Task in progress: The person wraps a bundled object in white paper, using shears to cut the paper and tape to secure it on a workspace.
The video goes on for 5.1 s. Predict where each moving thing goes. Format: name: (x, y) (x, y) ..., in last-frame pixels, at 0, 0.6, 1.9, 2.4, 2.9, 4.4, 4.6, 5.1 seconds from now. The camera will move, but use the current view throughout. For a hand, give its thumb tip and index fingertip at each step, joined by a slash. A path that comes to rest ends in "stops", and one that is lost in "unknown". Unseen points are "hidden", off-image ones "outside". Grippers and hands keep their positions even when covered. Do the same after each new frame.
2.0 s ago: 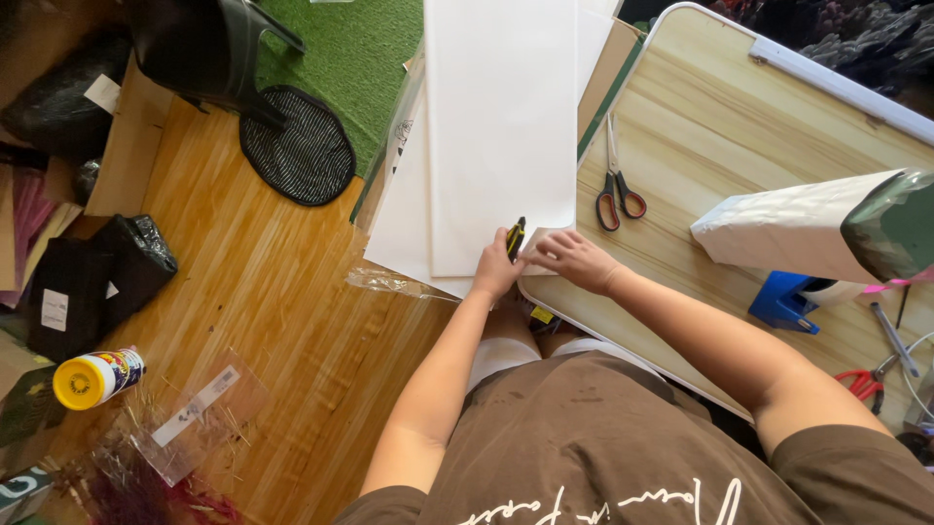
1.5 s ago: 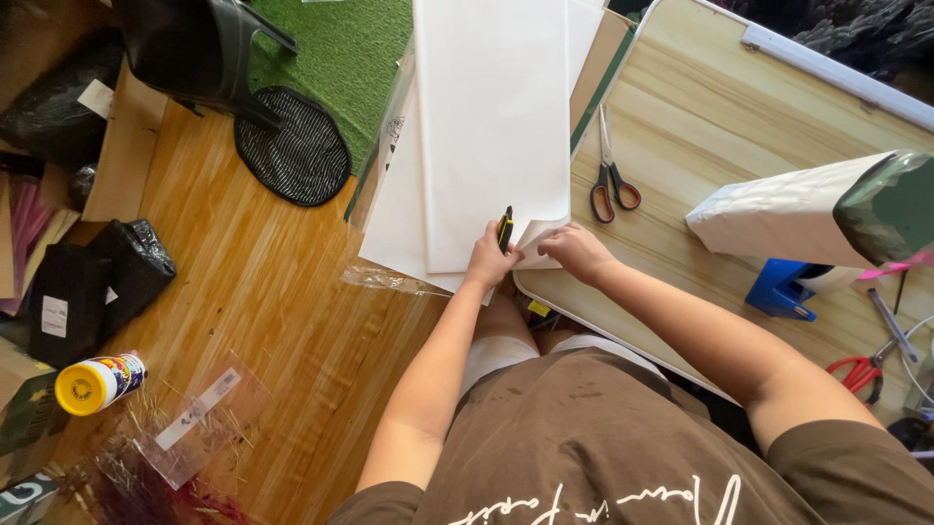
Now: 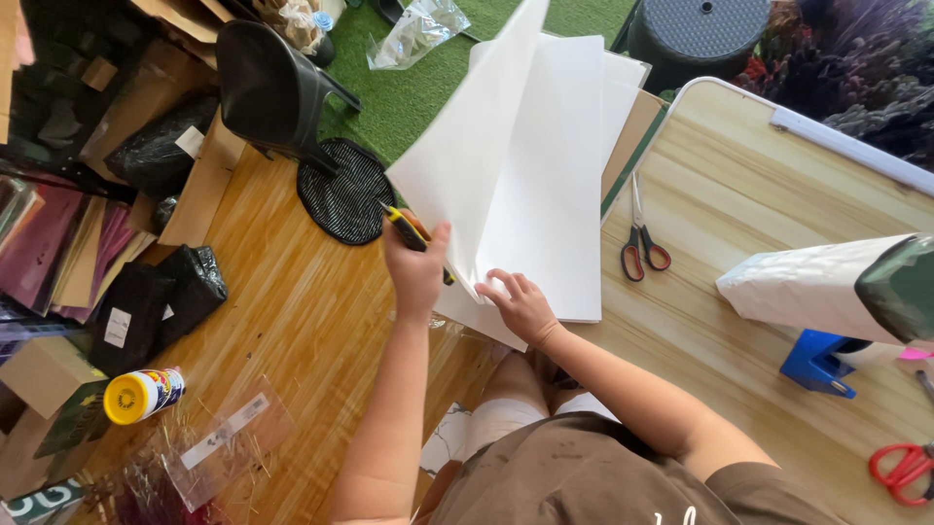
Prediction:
yellow and black utility knife: (413, 236) (417, 204) (197, 182) outside hidden (493, 311) (407, 308) (425, 370)
folded white wrapping paper: (470, 153) (452, 113) (394, 170) (259, 113) (320, 111) (527, 183) (550, 173) (555, 193)
folded stack of white paper sheets: (552, 190) (539, 192) (670, 88) (529, 176) (535, 191) hidden (561, 330) (561, 330)
left hand: (450, 233)/(418, 231) (459, 194)/(420, 173) (214, 157)/(216, 154) outside outside (521, 335)/(509, 308) (415, 302)/(414, 312) (438, 391)/(432, 368)
right hand: (499, 300)/(473, 289) (497, 305)/(450, 281) (783, 9)/outside (502, 308)/(485, 281) (499, 343)/(482, 299) (571, 223)/(578, 214) (586, 219)/(595, 207) (601, 235)/(613, 223)

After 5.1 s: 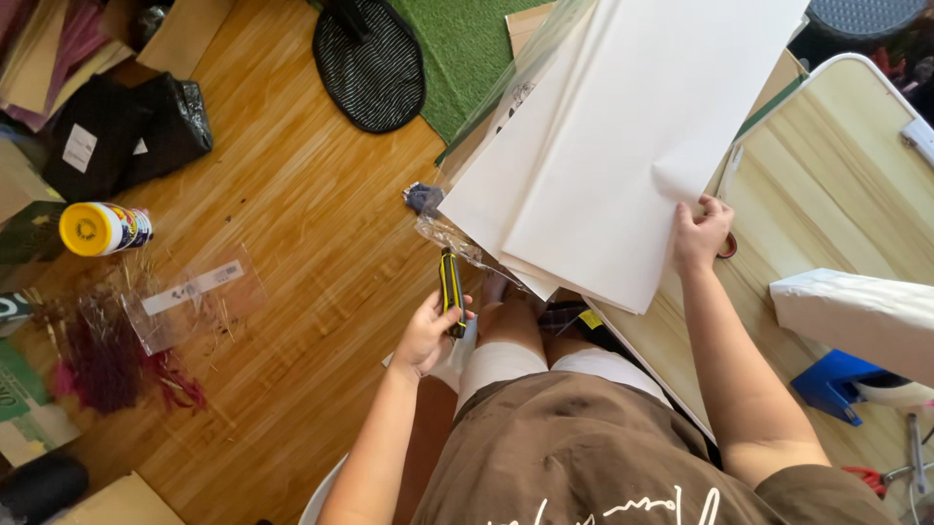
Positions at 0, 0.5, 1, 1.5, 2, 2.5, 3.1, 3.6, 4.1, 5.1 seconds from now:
yellow and black utility knife: (452, 292) (466, 288) (470, 311) (491, 296) (486, 283) (489, 274) (477, 279) (489, 257) (504, 225) (566, 95)
folded white wrapping paper: (649, 139) (656, 126) (654, 127) (654, 129) (655, 143) (651, 130) (654, 130) (657, 133) (657, 129) (666, 117)
left hand: (463, 317)/(458, 291) (457, 294)/(461, 302) (472, 325)/(474, 310) (491, 305)/(485, 300) (489, 291)/(483, 286) (492, 284)/(486, 278) (479, 288)/(471, 282) (492, 264)/(483, 259) (505, 234)/(495, 231) (565, 100)/(553, 103)
right hand: (682, 201)/(701, 192) (695, 186)/(699, 179) (697, 182)/(700, 175) (697, 184)/(701, 178) (687, 205)/(713, 190) (561, 212)/(580, 174) (549, 223)/(579, 176) stops

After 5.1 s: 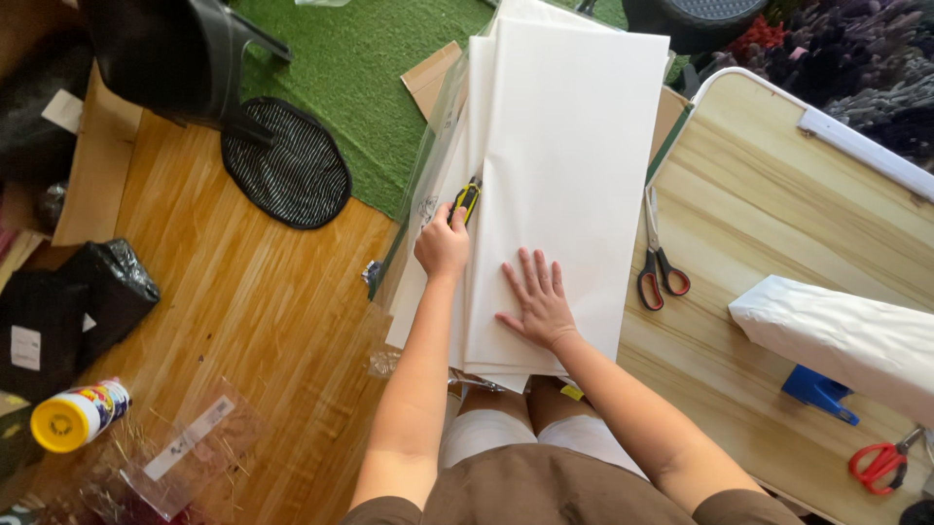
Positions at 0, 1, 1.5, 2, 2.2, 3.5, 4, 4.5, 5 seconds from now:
yellow and black utility knife: (464, 203) (457, 18) (449, 207) (425, 297) (419, 316) (442, 323) (447, 335) stops
folded white wrapping paper: (566, 197) (561, 192) (561, 191) (564, 204) (564, 204) (566, 217) stops
left hand: (464, 212)/(455, 211) (453, 23)/(449, 35) (450, 205)/(449, 203) (427, 278)/(434, 285) (432, 326)/(408, 290) (464, 353)/(458, 335) (471, 355)/(478, 342) (489, 362)/(483, 340) (496, 374)/(487, 340)
right hand: (492, 322)/(501, 269) (496, 319)/(506, 267) (497, 291)/(505, 243) (491, 377)/(465, 354) (484, 374)/(465, 351) (508, 355)/(497, 346) (491, 372)/(487, 344) stops

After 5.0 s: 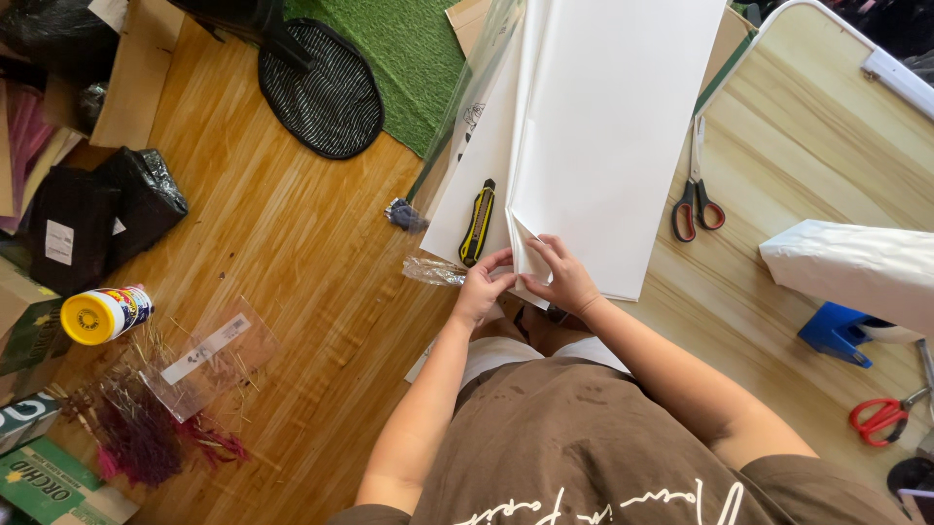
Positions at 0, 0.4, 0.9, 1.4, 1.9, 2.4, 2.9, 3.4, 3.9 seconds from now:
folded white wrapping paper: (610, 143) (612, 142) (668, 175) (780, 310) (527, 192) (520, 200) (582, 144) (647, 118) (550, 127)
left hand: (523, 281)/(517, 250) (510, 283)/(506, 251) (548, 242)/(543, 232) (568, 156)/(589, 150) (407, 152)/(385, 140) (392, 162)/(378, 153) (401, 119)/(390, 105) (509, 54)/(519, 47) (481, 164)/(507, 163)
right hand: (520, 284)/(523, 246) (535, 270)/(523, 255) (744, 234)/(730, 218) unknown

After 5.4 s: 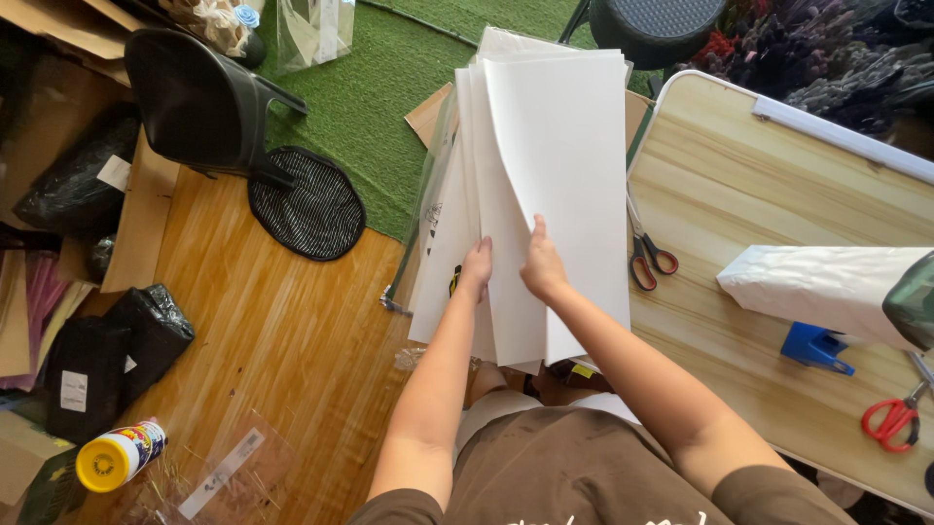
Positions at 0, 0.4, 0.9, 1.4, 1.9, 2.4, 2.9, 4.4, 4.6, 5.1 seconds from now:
folded white wrapping paper: (555, 204) (605, 224) (638, 275) (523, 250) (506, 269) (560, 263) (562, 265) (586, 239) (588, 220) (551, 257)
left hand: (496, 232)/(488, 237) (495, 236)/(487, 229) (479, 226)/(485, 223) (401, 210)/(394, 208) (396, 268)/(379, 266) (568, 330)/(605, 311) (583, 350)/(614, 322) (531, 247)/(521, 241) (529, 236)/(521, 231) (513, 266)/(491, 261)
right hand: (536, 271)/(541, 215) (693, 246)/(681, 175) (731, 262)/(712, 194) (743, 301)/(652, 302) (625, 317)/(657, 286) (620, 286)/(628, 243) (613, 271)/(637, 237) (653, 236)/(653, 237) (659, 224)/(659, 219) (612, 242)/(612, 220)

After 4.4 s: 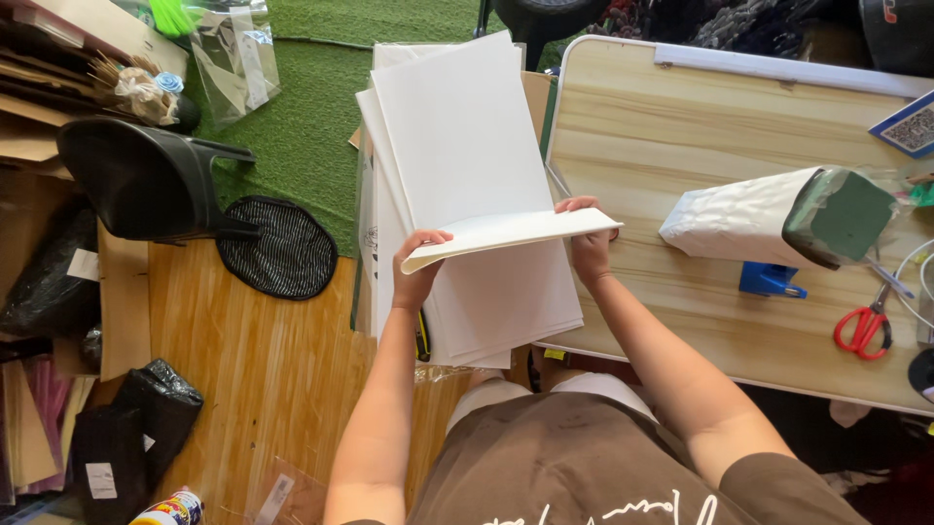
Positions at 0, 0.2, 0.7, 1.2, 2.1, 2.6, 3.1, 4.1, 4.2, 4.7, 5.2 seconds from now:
folded white wrapping paper: (508, 233) (507, 214) (490, 254) (493, 262) (495, 276) (473, 245) (487, 257) (509, 267) (508, 263) (516, 245) (513, 270)
left hand: (457, 254)/(446, 250) (456, 243)/(447, 239) (455, 273)/(436, 271) (467, 297)/(448, 301) (444, 279)/(439, 285) (438, 277)/(424, 278) (456, 289)/(439, 288) (452, 261)/(452, 261) (447, 259)/(443, 256) (426, 257)/(423, 252) (415, 269)/(413, 266)
right hand: (572, 214)/(572, 216) (574, 201)/(574, 197) (541, 227)/(539, 204) (536, 286)/(559, 281) (539, 297)/(552, 264) (595, 257)/(548, 264) (512, 276)/(539, 273) (546, 283)/(559, 274) (552, 281)/(563, 268) (587, 263)/(592, 246) (590, 276)/(595, 258)

